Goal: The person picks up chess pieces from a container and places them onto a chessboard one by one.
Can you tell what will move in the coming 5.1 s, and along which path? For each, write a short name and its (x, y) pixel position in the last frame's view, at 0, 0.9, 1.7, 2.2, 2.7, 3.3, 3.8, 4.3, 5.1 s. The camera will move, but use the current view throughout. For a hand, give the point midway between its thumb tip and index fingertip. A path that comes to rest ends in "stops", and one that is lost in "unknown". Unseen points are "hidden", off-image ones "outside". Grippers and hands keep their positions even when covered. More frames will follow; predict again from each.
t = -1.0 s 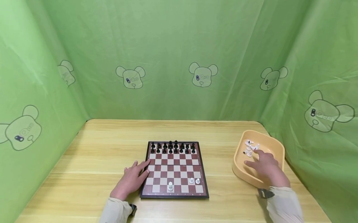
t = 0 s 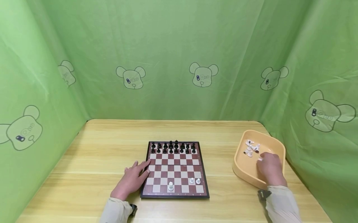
white chess bishop: (261, 159) (258, 158) (253, 147) (245, 142) (242, 142) (222, 148) (205, 156) (190, 169) (187, 178)
right hand: (268, 157) (262, 157) (260, 146) (256, 139) (254, 139) (235, 147) (216, 153) (200, 165) (196, 176)

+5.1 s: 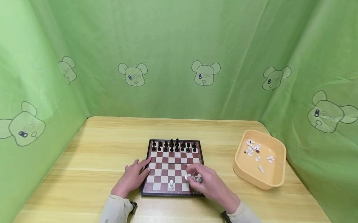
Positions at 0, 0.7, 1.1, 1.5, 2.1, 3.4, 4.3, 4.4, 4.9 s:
white chess bishop: (187, 177) (186, 183) (186, 185) stops
right hand: (196, 175) (194, 180) (194, 183) (193, 183) (193, 183) (247, 142) (252, 143) (251, 143) (254, 147)

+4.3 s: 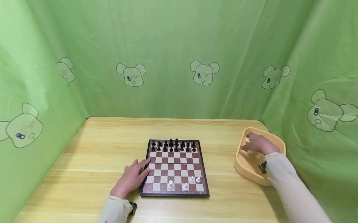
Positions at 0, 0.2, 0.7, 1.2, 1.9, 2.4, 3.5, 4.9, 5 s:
white chess king: hidden hidden hidden hidden (253, 142) (257, 135) (228, 134) (199, 149) (196, 151)
right hand: (251, 143) (251, 142) (253, 146) (254, 146) (260, 140) (261, 132) (234, 133) (206, 149) (204, 151)

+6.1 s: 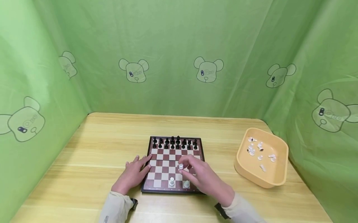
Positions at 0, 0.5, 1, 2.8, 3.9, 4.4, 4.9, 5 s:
white chess king: (181, 167) (179, 174) (179, 180) stops
right hand: (189, 166) (186, 173) (186, 178) (232, 140) (269, 151) (268, 147) (268, 146) (269, 143)

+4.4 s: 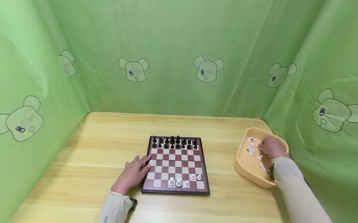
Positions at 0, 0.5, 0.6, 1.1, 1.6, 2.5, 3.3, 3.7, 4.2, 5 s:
white chess pawn: (259, 145) (260, 144) (261, 142) (265, 135) (263, 124) (238, 128) (214, 143) (200, 155) (190, 166) (186, 175)
right hand: (268, 147) (268, 146) (269, 143) (269, 134) (268, 124) (245, 128) (221, 144) (207, 155) (196, 166) (193, 174)

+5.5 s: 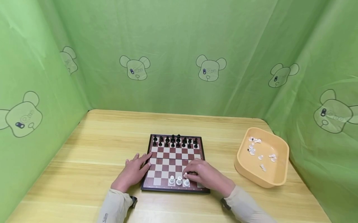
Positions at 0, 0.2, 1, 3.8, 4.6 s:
white chess pawn: (258, 141) (258, 141) (258, 141) (257, 141) (245, 129)
right hand: (193, 174) (193, 174) (228, 147) (265, 142) (251, 128)

